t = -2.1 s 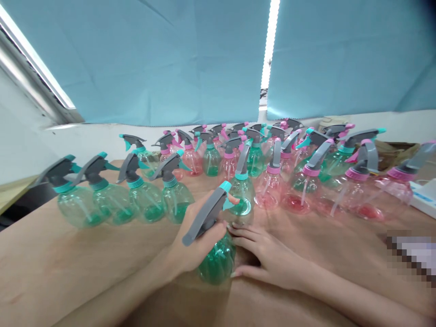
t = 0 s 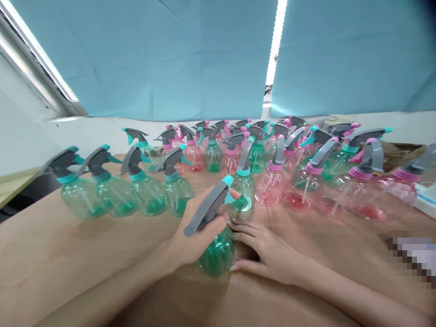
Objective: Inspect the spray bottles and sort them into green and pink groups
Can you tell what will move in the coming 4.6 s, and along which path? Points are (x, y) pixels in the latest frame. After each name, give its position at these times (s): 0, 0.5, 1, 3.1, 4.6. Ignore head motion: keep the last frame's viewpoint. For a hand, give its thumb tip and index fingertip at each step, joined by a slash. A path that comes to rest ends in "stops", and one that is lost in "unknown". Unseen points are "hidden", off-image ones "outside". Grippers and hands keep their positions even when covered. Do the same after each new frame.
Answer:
left hand: (225, 217)/(237, 197) (223, 215)/(231, 211) unknown

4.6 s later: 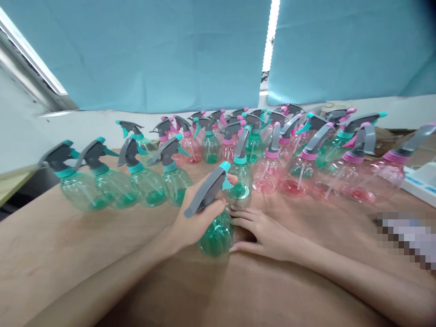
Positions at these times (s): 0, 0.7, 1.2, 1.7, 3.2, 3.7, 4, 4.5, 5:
green spray bottle: (215, 225) (215, 225) (216, 224) hidden (215, 223) (216, 223) (216, 220) (216, 215) (203, 189)
left hand: (224, 200)/(233, 182) (224, 200)/(233, 180) (223, 199)/(229, 192) unknown
right hand: (232, 254)/(225, 220) (232, 254)/(224, 221) (232, 254)/(224, 220) (233, 254)/(225, 221) (232, 254)/(225, 220) (232, 257)/(225, 221) (232, 265)/(225, 214) (208, 252)/(218, 197) (200, 203)/(207, 174)

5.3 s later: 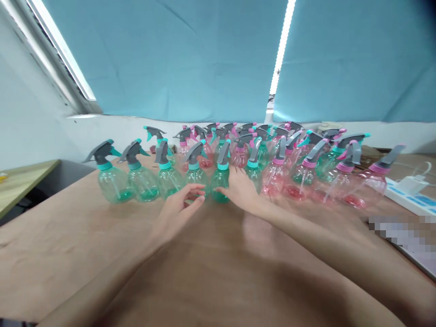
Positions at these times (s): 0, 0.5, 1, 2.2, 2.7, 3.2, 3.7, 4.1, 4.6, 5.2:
green spray bottle: (253, 174) (253, 174) (250, 173) (252, 216) (249, 211) stops
left hand: (204, 197)/(205, 188) (219, 200)/(221, 198) (246, 198)/(247, 197) (265, 191)/(270, 179) (257, 189)/(263, 178) (258, 190)/(262, 188) (256, 190)/(261, 188) (258, 190)/(263, 187) (257, 191)/(257, 190) (257, 191)/(266, 181)
right hand: (218, 188)/(225, 168) (234, 187)/(238, 171) (247, 178)/(257, 161) (256, 233)/(252, 202) (253, 240)/(245, 207) (251, 246)/(243, 209) stops

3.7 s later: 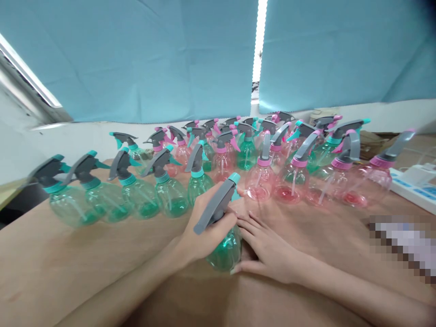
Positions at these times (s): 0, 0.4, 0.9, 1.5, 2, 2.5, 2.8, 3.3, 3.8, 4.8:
left hand: (230, 212)/(236, 208) (232, 211)/(240, 205) (231, 212)/(231, 212) (231, 212)/(243, 197) (231, 213)/(241, 199) (232, 214)/(239, 204) (230, 213)/(234, 209) (231, 211)/(237, 207) (233, 211)/(236, 207) (232, 211)/(228, 213)

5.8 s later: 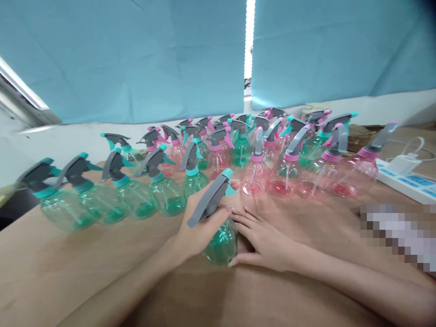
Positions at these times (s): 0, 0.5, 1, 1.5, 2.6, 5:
left hand: (228, 208)/(233, 196) (225, 207)/(236, 190) (225, 207)/(230, 204) (226, 208)/(227, 205) (226, 206)/(235, 189) (226, 208)/(229, 206)
right hand: (232, 268)/(225, 221) (239, 266)/(230, 221) (248, 256)/(239, 219) (248, 249)/(239, 219) stops

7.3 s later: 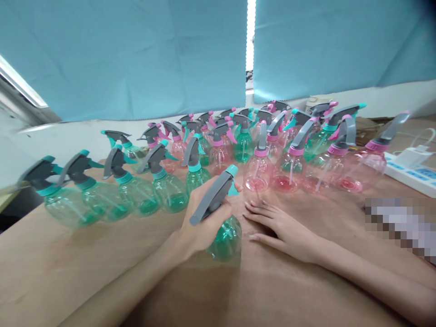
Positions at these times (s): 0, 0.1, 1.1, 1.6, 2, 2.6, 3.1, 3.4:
green spray bottle: hidden (223, 228) (224, 225) (224, 225) (224, 225) (224, 225) (233, 222) (233, 214)

